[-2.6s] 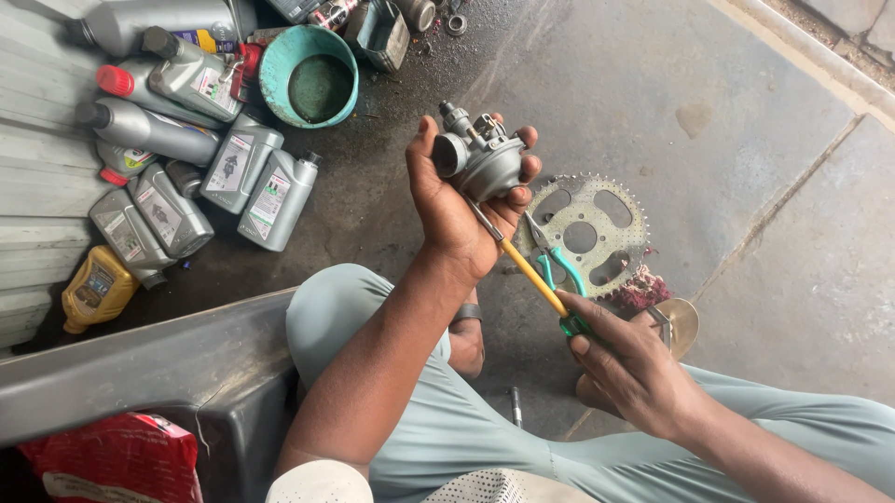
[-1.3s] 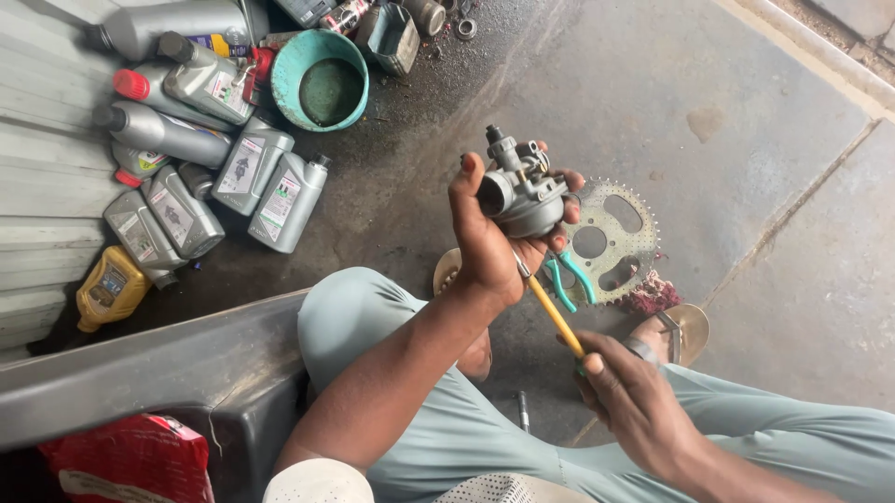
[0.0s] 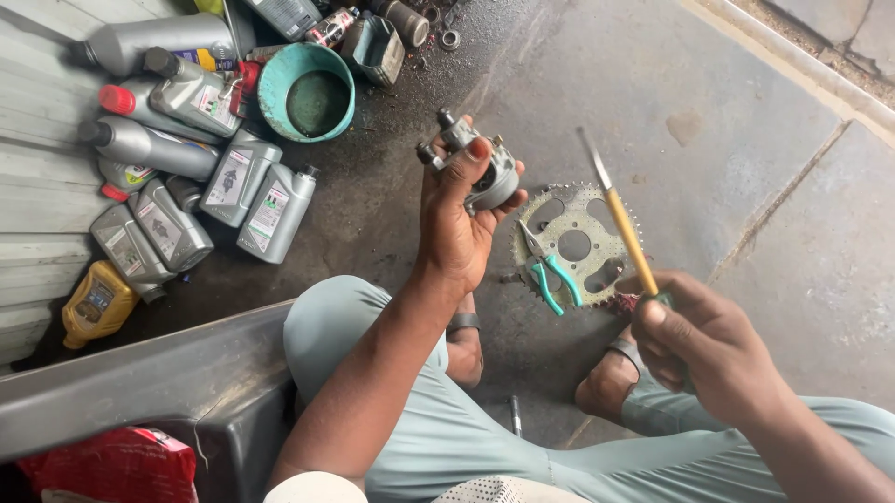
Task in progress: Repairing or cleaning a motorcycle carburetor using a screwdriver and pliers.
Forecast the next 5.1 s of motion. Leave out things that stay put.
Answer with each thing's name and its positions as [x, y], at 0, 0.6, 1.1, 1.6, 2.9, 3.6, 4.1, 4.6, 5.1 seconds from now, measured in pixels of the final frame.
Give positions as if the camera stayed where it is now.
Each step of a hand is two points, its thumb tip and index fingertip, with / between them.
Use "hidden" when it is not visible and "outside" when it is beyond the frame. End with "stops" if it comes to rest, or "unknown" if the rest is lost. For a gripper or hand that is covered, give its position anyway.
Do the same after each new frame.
grey metal carburetor: [475, 165] [499, 164] [490, 172] [495, 171] [494, 177] [502, 191] [488, 197] [484, 189] [495, 219]
green-handled screwdriver with yellow shaft: [639, 263] [642, 255] [639, 255] [637, 258] [616, 271] [597, 282] [586, 277] [607, 269] [640, 265]
left hand: [473, 149]/[466, 121] [474, 152]/[501, 146] [470, 155]/[502, 150] [478, 159]/[514, 151] [456, 141]/[489, 142] [474, 153]/[499, 150] [470, 159]/[499, 172] [463, 153]/[499, 167] [487, 180]/[510, 204]
right hand: [647, 314]/[616, 297] [645, 295]/[622, 277] [634, 302]/[620, 273] [630, 306]/[621, 274] [650, 321]/[639, 278] [625, 376]/[617, 291] [614, 342]/[602, 287] [647, 363]/[632, 301] [660, 310]/[659, 277]

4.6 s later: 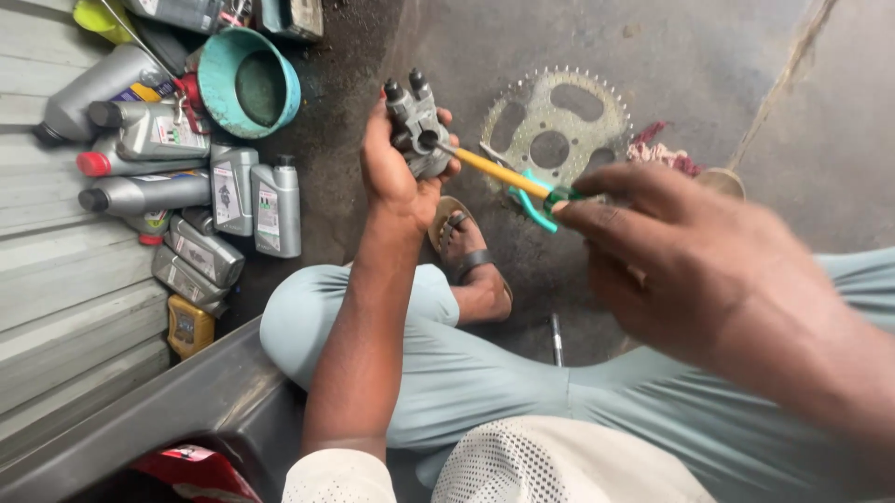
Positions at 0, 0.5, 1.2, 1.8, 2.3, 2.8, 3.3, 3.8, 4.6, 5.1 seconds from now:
grey metal carburetor: [417, 129] [449, 153] [423, 138] [377, 119] [367, 119] [378, 127] [398, 130] [416, 127] [411, 127] [432, 141]
green-handled screwdriver with yellow shaft: [531, 187] [547, 177] [527, 176] [553, 157] [608, 78] [607, 135] [539, 171] [510, 204] [534, 185] [524, 191]
left hand: [375, 102]/[423, 97] [420, 116]/[461, 130] [393, 114]/[435, 111] [310, 93]/[384, 75] [317, 105]/[367, 85] [324, 105]/[370, 93] [356, 98]/[384, 99] [381, 103]/[417, 99] [378, 101]/[414, 97] [404, 118]/[429, 109]
right hand: [603, 282]/[572, 215] [586, 224]/[581, 182] [564, 240]/[553, 192] [632, 183]/[622, 149] [711, 153]/[728, 95] [719, 181]/[709, 178] [613, 203]/[609, 180] [561, 251]/[555, 215] [590, 234]/[572, 187] [564, 233]/[561, 198]

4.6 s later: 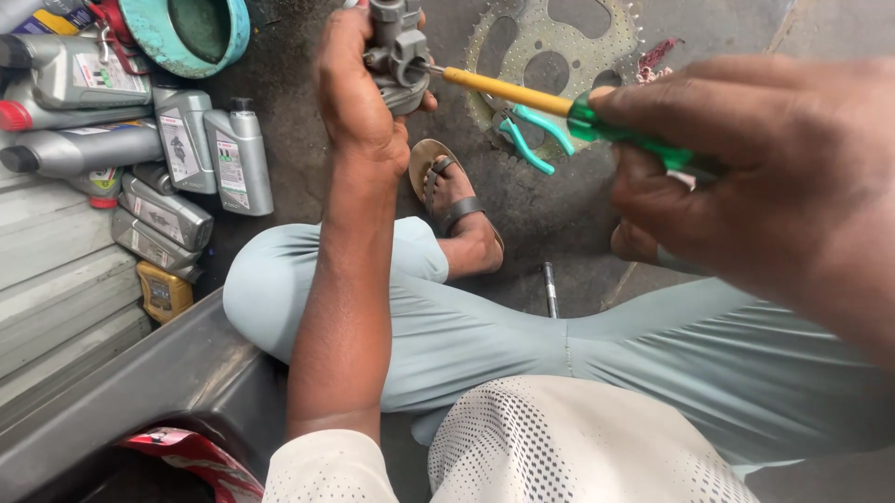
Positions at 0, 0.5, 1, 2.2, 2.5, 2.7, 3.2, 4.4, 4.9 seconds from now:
grey metal carburetor: [397, 53] [422, 73] [402, 67] [410, 33] [510, 65] [538, 102] [337, 21] [443, 40] [491, 86]
green-handled screwdriver with yellow shaft: [552, 105] [541, 112] [518, 127] outside outside outside [686, 56] hidden [628, 56]
left hand: [356, 18]/[399, 14] [388, 45]/[417, 33] [369, 40]/[409, 28] [402, 45]/outside [526, 137]/[481, 9] [587, 169]/[504, 38] [393, 17]/outside [486, 92]/outside [459, 28]/[498, 38]
right hand: [620, 163]/[600, 103] [589, 162]/[586, 119] [561, 205]/[557, 147] [717, 48]/outside [617, 52]/outside [613, 61]/outside [806, 111]/[818, 25] unknown

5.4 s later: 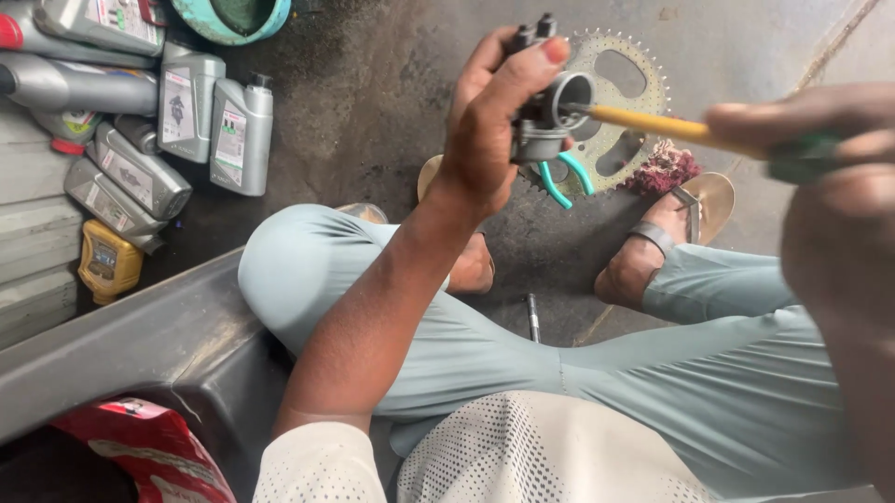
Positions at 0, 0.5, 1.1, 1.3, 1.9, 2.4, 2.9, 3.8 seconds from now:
grey metal carburetor: [548, 101] [510, 110] [531, 124] [519, 132] [540, 139] [551, 171] [531, 160] [540, 183]
green-handled screwdriver with yellow shaft: [720, 137] [661, 210] [622, 228] [622, 218] [713, 239] [696, 237] [613, 216] [659, 225]
left hand: [547, 63]/[555, 48] [502, 79]/[511, 45] [513, 75]/[533, 69] [509, 86]/[519, 76] [538, 109]/[553, 78] [550, 133]/[567, 112] [519, 101]/[535, 106] [557, 118]/[565, 126]
right hand: [696, 235]/[704, 201] [665, 294]/[693, 261] [586, 223]/[565, 182] [585, 200]/[576, 168] [643, 224]/[636, 182] [606, 204]/[600, 188] [552, 194]/[567, 203] [581, 204]/[599, 229]

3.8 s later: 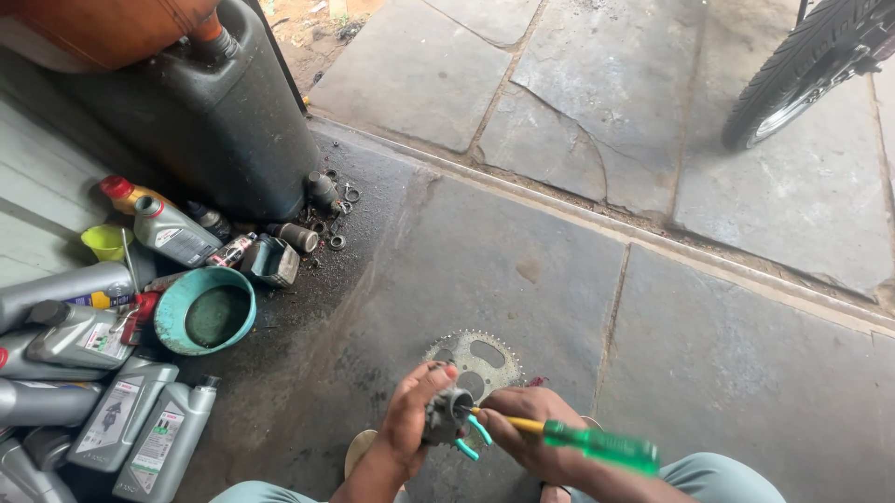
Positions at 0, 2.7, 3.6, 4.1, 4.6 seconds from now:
grey metal carburetor: [447, 412] [383, 411] [408, 417] [404, 414] [400, 414]
green-handled screwdriver with yellow shaft: [531, 426] [502, 414] [509, 397] [501, 436] [480, 461]
left hand: [448, 366]/[455, 372] [378, 388]/[388, 393] [408, 382]/[407, 387] [399, 373]/[412, 386] [397, 373]/[409, 384]
right hand: [478, 421]/[497, 441] [470, 420]/[463, 433] [472, 402]/[468, 434] [472, 433]/[468, 433] [453, 440]/[466, 445]

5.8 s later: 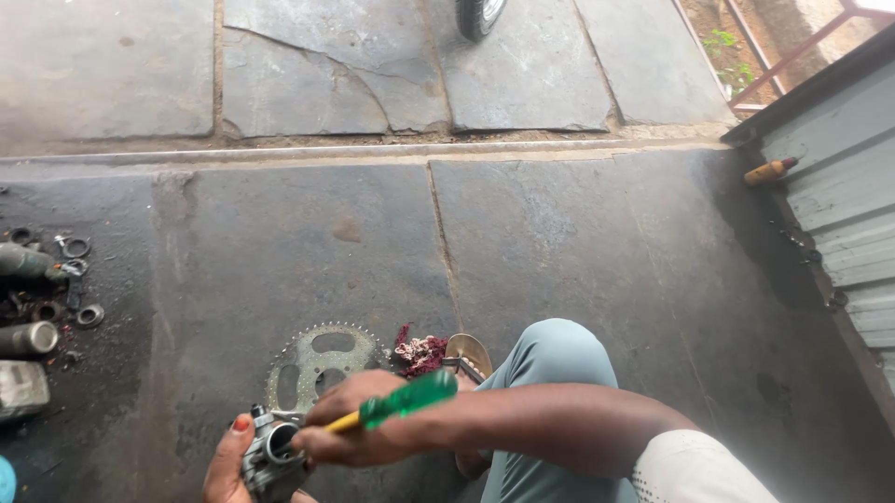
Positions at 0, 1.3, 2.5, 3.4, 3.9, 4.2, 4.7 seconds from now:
grey metal carburetor: [274, 454] [309, 428] [308, 422] [280, 407] [254, 413] [260, 400] [243, 392]
green-handled screwdriver with yellow shaft: [347, 421] [394, 382] [393, 402] [425, 354] [443, 342] [418, 354] [431, 324]
left hand: [237, 423]/[268, 419] [290, 399]/[304, 390] [286, 395]/[306, 388] [254, 390]/[269, 374] [144, 420]/[243, 366] [178, 404]/[265, 367] [216, 405]/[255, 367]
right hand: [301, 448]/[315, 448] [328, 413]/[358, 425] [333, 428]/[352, 415] [346, 371]/[358, 378] [377, 314]/[371, 294] [353, 345]/[349, 315] [364, 303]/[370, 287]

